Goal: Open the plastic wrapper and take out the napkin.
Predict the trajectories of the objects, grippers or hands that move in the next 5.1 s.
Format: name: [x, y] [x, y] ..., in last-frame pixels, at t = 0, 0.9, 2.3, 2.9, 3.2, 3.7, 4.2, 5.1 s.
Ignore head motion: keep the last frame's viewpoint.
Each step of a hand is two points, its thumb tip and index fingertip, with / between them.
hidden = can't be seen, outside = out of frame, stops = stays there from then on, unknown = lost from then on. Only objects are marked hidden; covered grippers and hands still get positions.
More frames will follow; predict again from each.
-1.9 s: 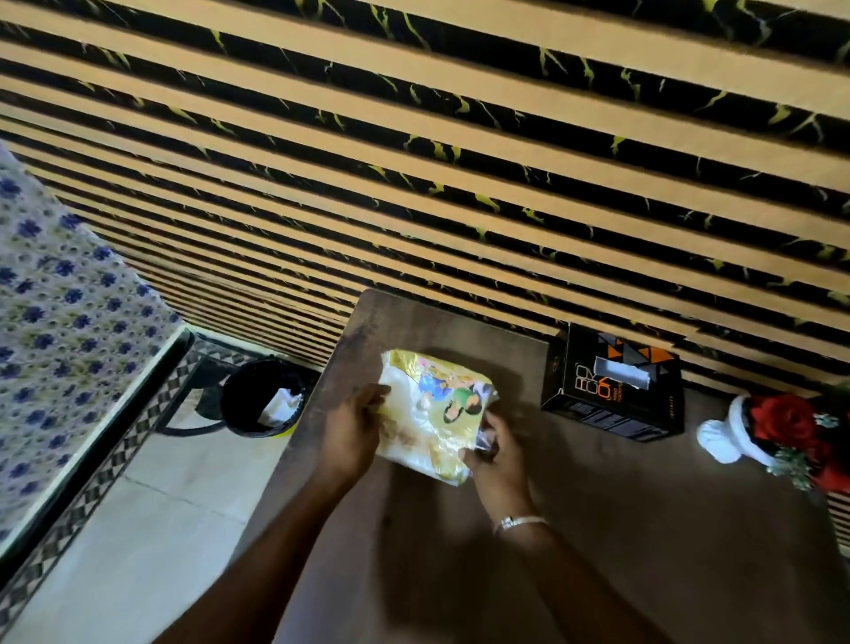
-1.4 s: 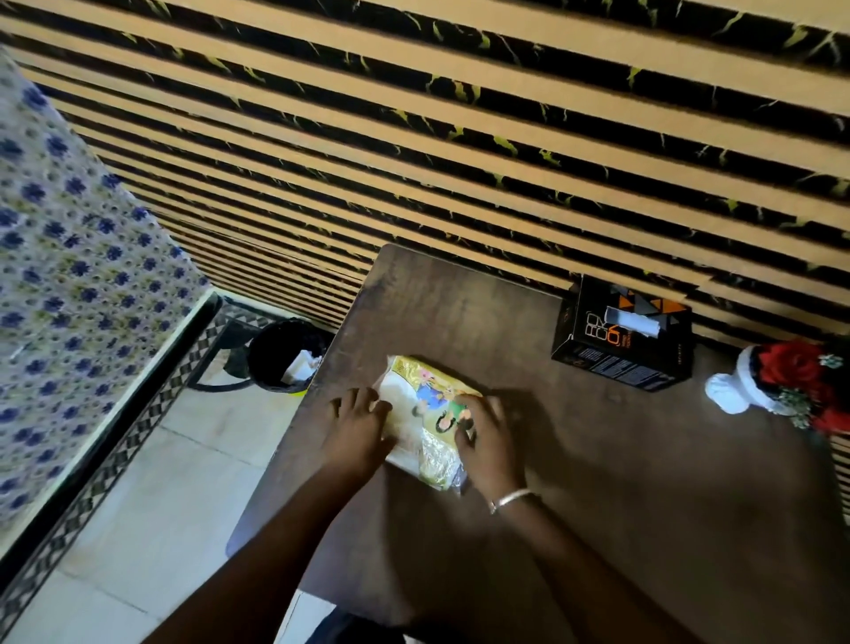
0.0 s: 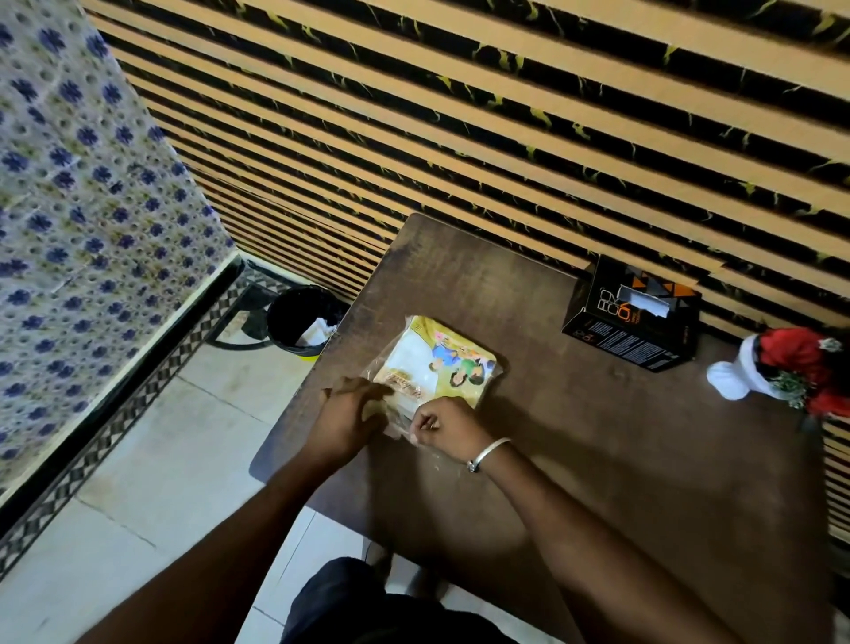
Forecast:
clear and yellow plastic wrapper: [430, 376] [421, 382] [409, 380] [416, 384] [409, 402] [408, 413] [414, 429] [450, 423]
white napkins with orange border: [433, 372] [422, 390] [410, 395] [420, 396] [414, 410] [409, 413] [408, 429] [450, 428]
left hand: [383, 423]/[392, 398] [364, 409]/[395, 430] [392, 429]/[408, 443] [401, 452]/[407, 438] [385, 460]/[404, 449] [403, 450]/[400, 459] [416, 444]/[408, 430] [458, 430]/[453, 413]
right hand: [412, 437]/[415, 436] [424, 435]/[425, 430] [437, 366]/[435, 361] [432, 395]/[431, 392] [421, 415]/[421, 416] [445, 380]/[458, 340] [426, 394]/[432, 389] [468, 378]/[475, 361]

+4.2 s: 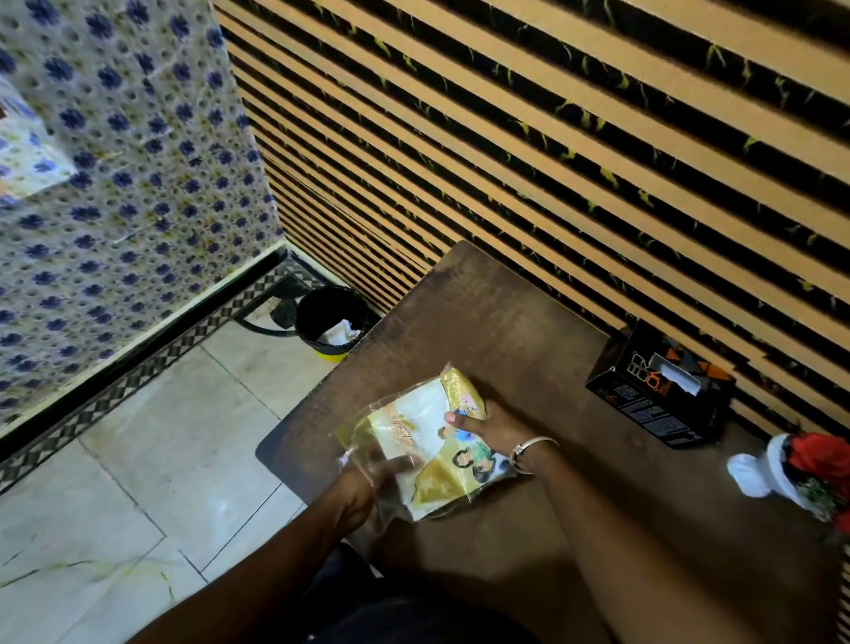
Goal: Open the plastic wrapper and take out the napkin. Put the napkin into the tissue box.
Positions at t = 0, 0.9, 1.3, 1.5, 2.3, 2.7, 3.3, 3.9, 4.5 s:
clear and yellow plastic wrapper: [428, 447] [464, 448] [493, 454] [509, 413] [449, 334] stops
white napkins with orange border: [430, 445] [466, 447] [443, 437] [377, 395] [395, 428] [410, 423] stops
left hand: [424, 464]/[417, 448] [470, 459]/[467, 442] [425, 448]/[425, 429] [353, 413]/[358, 392] [373, 429]/[386, 412] [403, 415]/[398, 396] [379, 408]/[371, 378] [409, 446]/[392, 400] [524, 421]/[510, 371]
right hand: [443, 416]/[448, 413] [490, 410]/[497, 395] [530, 416]/[529, 406] [549, 415]/[549, 408] [486, 354]/[502, 353] [449, 434]/[466, 438] [406, 456]/[424, 454] [400, 491]/[438, 423] [623, 427]/[683, 437]

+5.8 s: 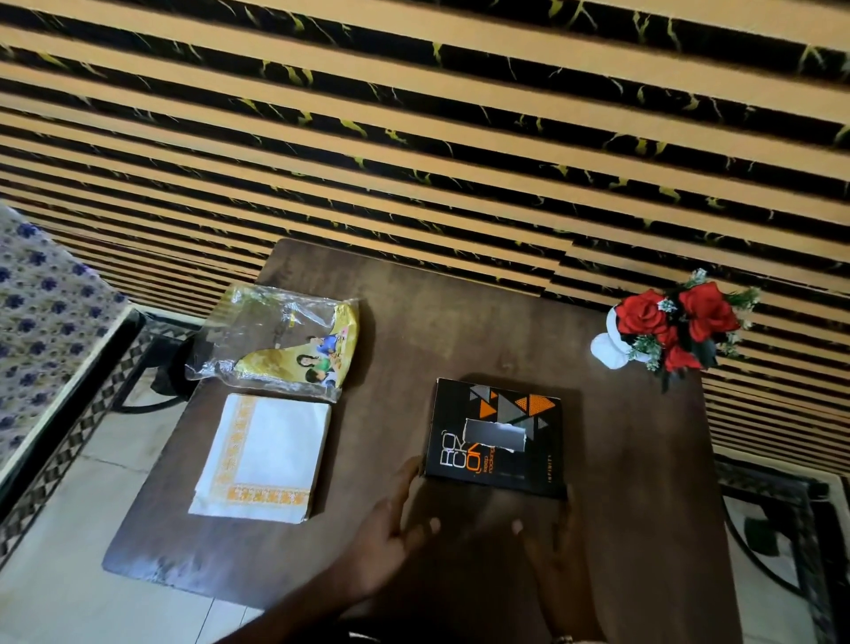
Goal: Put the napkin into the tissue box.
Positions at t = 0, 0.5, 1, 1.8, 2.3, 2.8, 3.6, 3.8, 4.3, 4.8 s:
white napkins with orange border: [264, 457] [264, 457] [264, 457] [264, 457] [264, 457] [264, 457] [264, 457] [274, 456] [272, 458] [288, 463]
black and orange tissue box: [495, 437] [494, 439] [493, 438] [508, 450] [506, 451] [510, 455] [503, 468] stops
left hand: [444, 518]/[426, 451] [424, 483]/[428, 433] [427, 478]/[431, 426] [382, 462]/[386, 469] [423, 454]/[431, 445] [441, 523]/[418, 475] [333, 431]/[311, 404] [246, 454]/[185, 434] [254, 473]/[244, 462] [260, 478]/[263, 463]
right hand: [498, 533]/[556, 482] [436, 493]/[449, 367] [442, 490]/[445, 376] [453, 500]/[453, 391] [434, 462]/[442, 409] [433, 462]/[453, 386] [445, 513]/[450, 395] stops

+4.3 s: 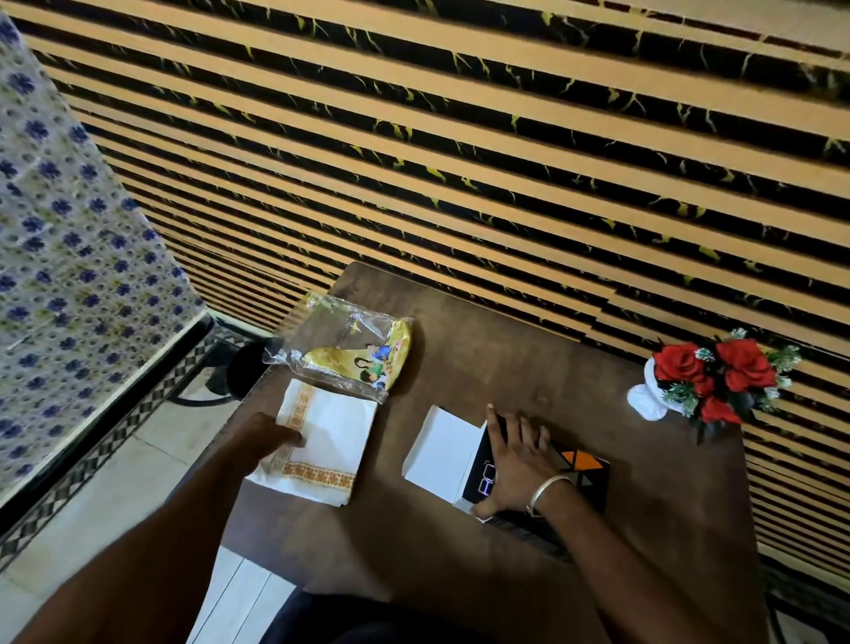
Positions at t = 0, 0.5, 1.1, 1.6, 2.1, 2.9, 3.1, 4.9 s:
white napkins with orange border: [319, 442] [332, 447] [337, 425] [441, 443] [436, 466] [449, 492] [455, 498] hidden
black and orange tissue box: [535, 483] [535, 482] [530, 477] [535, 498] [523, 501] [513, 522] [516, 529] [515, 534]
left hand: [303, 449]/[296, 439] [310, 452]/[312, 443] [304, 388]/[313, 366] [402, 455]/[402, 456] [416, 461]/[424, 446] [448, 481]/[459, 485] [459, 498]/[468, 490] unknown
right hand: [473, 513]/[490, 405] [473, 510]/[490, 403] [468, 517]/[485, 408] [466, 523]/[502, 425] [452, 525]/[495, 418] [442, 554]/[474, 437] [446, 558]/[478, 439] [449, 566]/[473, 448]

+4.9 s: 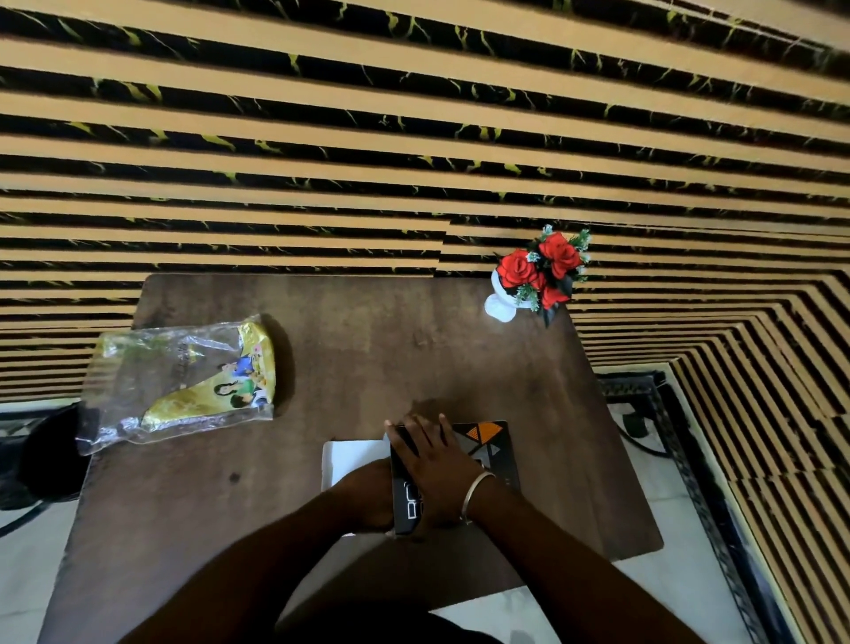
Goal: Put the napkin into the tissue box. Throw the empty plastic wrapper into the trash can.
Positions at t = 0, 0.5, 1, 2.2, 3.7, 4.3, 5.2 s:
black and orange tissue box: [453, 475] [455, 475] [457, 474] [454, 474] [444, 453] [405, 335] [375, 284]

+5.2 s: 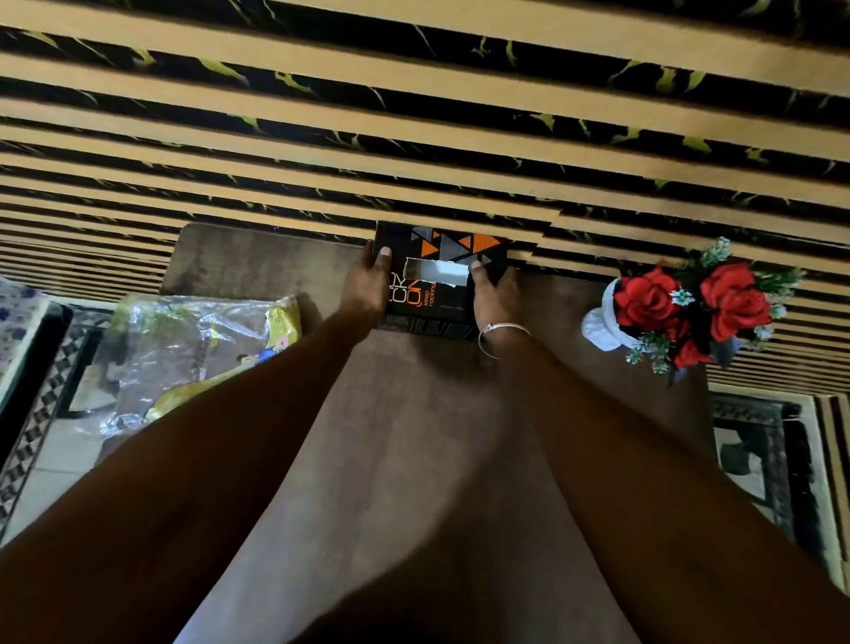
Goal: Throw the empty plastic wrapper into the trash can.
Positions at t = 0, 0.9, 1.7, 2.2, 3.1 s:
clear and yellow plastic wrapper: [195, 359] [217, 364] [283, 371] [284, 390] outside
left hand: [387, 255]/[393, 251] [199, 379]/[120, 347] [255, 354]/[250, 344] [269, 406]/[266, 413] outside
right hand: [477, 263]/[495, 268] [276, 382]/[284, 303] [279, 394]/[258, 327] [285, 407]/[263, 395] outside

